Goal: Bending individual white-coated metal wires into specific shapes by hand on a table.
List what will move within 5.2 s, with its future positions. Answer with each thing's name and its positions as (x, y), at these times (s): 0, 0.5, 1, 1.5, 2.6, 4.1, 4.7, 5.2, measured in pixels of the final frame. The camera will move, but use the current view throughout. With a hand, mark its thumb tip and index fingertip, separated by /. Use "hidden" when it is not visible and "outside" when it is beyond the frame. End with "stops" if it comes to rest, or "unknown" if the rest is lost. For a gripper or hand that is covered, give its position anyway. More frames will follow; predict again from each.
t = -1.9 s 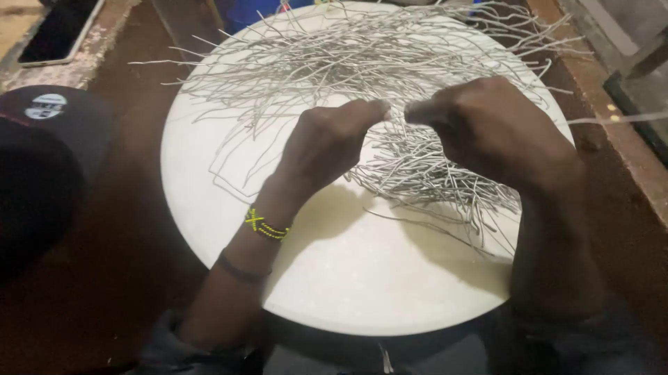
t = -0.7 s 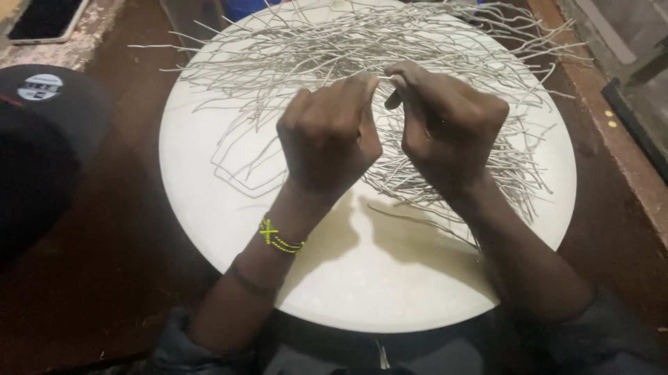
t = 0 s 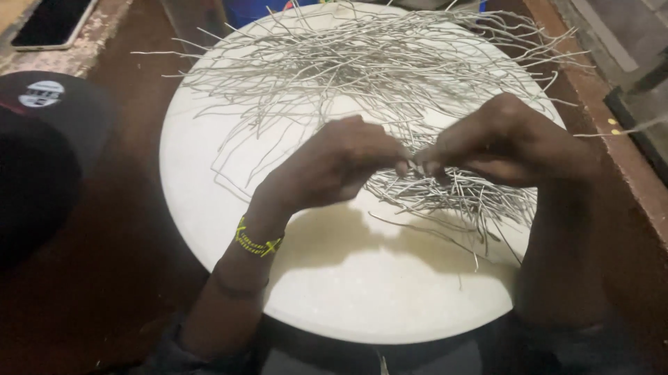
white-coated wire: (415, 162) (401, 119) (401, 171) (396, 125) (397, 123) (409, 152) (386, 94) (407, 127)
left hand: (386, 155)/(405, 175) (390, 117)/(391, 127) (394, 170)/(395, 175) (384, 125)/(382, 130) (370, 121)/(385, 123) (405, 154)/(406, 172) (372, 97)/(369, 107) (398, 128)/(402, 139)
right hand: (437, 176)/(419, 166) (406, 118)/(398, 111) (410, 183)/(398, 176) (400, 130)/(386, 126) (417, 121)/(394, 119) (420, 156)/(405, 154) (398, 119)/(388, 87) (427, 120)/(403, 123)

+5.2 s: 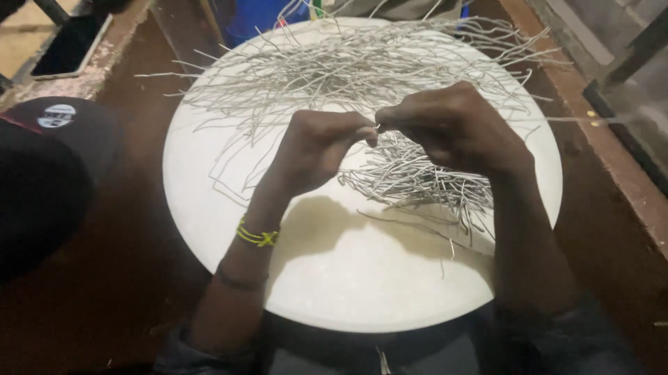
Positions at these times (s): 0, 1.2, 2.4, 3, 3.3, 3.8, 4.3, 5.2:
white-coated wire: (380, 126) (372, 114) (579, 37) (457, 48) (409, 69) (376, 90) (393, 85) (373, 63)
left hand: (371, 128)/(376, 137) (365, 118)/(369, 135) (386, 104)/(390, 108) (411, 173)/(409, 159) (409, 148)/(405, 117) (363, 94)/(367, 88) (302, 68)/(298, 48) (331, 100)/(364, 61)
right hand: (398, 119)/(375, 123) (381, 115)/(367, 107) outside/(584, 36) (461, 44)/(443, 39) (428, 75)/(401, 56) (369, 95)/(365, 69) (393, 88)/(391, 82) (386, 69)/(381, 65)

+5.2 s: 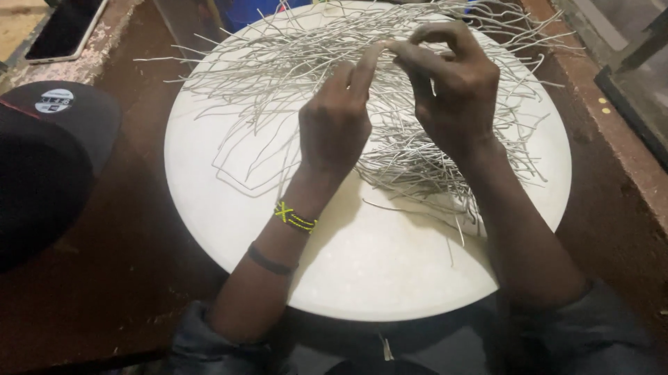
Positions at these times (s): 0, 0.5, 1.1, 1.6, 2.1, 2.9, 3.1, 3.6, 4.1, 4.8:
white-coated wire: (384, 44) (399, 113) (415, 136) (381, 95) (376, 88) (380, 112) (389, 122) (376, 87) (371, 112) (379, 121)
left hand: (339, 84)/(375, 42) (363, 111)/(391, 122) (410, 136)/(411, 156) (372, 94)/(370, 104) (366, 87)/(362, 95) (351, 114)/(375, 115) (382, 132)/(389, 131) (363, 95)/(381, 111) (341, 122)/(359, 125) (360, 115)/(376, 126)
right hand: (398, 50)/(393, 45) (413, 117)/(401, 109) (422, 146)/(408, 153) (395, 102)/(392, 108) (390, 90)/(379, 82) (399, 104)/(386, 107) (395, 126)/(390, 119) (392, 82)/(388, 86) (383, 109)/(379, 108) (382, 118)/(385, 113)

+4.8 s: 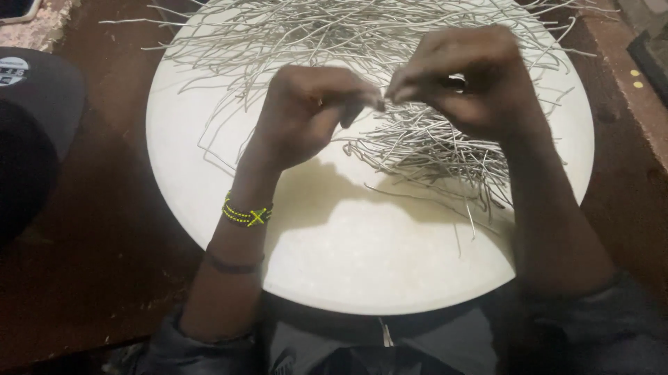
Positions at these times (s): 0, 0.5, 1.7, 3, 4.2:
white-coated wire: (384, 100) (383, 54) (409, 109) (374, 57) (375, 93)
left hand: (362, 93)/(381, 106) (371, 76)/(376, 53) (392, 124)/(408, 123) (326, 93)/(369, 62) (353, 106)/(357, 115)
right hand: (388, 97)/(391, 91) (394, 53)/(393, 46) (413, 107)/(422, 90) (400, 58)/(384, 61) (397, 83)/(399, 113)

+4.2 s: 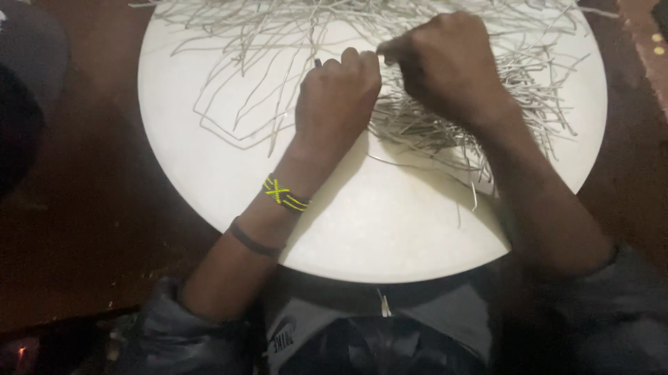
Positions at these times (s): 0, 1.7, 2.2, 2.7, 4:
white-coated wire: (379, 53) (382, 52) (377, 15) (375, 42) (383, 46)
left hand: (356, 68)/(360, 78) (339, 66)/(365, 66) (374, 37)/(388, 46) (336, 61)/(361, 56) (345, 66)/(372, 55)
right hand: (403, 42)/(404, 76) (408, 53)/(395, 48) (398, 32)/(397, 19) (406, 40)/(389, 36) (397, 27)/(390, 38)

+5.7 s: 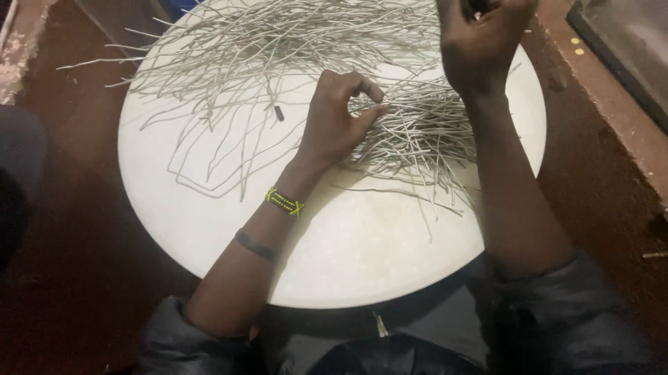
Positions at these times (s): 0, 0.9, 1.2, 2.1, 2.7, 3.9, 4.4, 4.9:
white-coated wire: hidden (423, 88) (404, 100) hidden hidden hidden hidden hidden
long bent white-coated wire: (177, 173) (177, 173) (177, 173) (204, 128) (192, 123) outside (307, 187) (280, 304)
left hand: (390, 109)/(378, 100) (315, 115)/(302, 107) (305, 128)/(298, 113) (189, 143)/(206, 130) (100, 107)/(102, 107) (169, 69)/(172, 1) (227, 217)/(285, 199) outside
right hand: outside/(458, 26) (435, 90)/(437, 75) (425, 92)/(418, 73) (303, 66)/(304, 58) (266, 100)/(246, 94) (290, 6)/outside (366, 172)/(324, 187) (351, 318)/(291, 319)

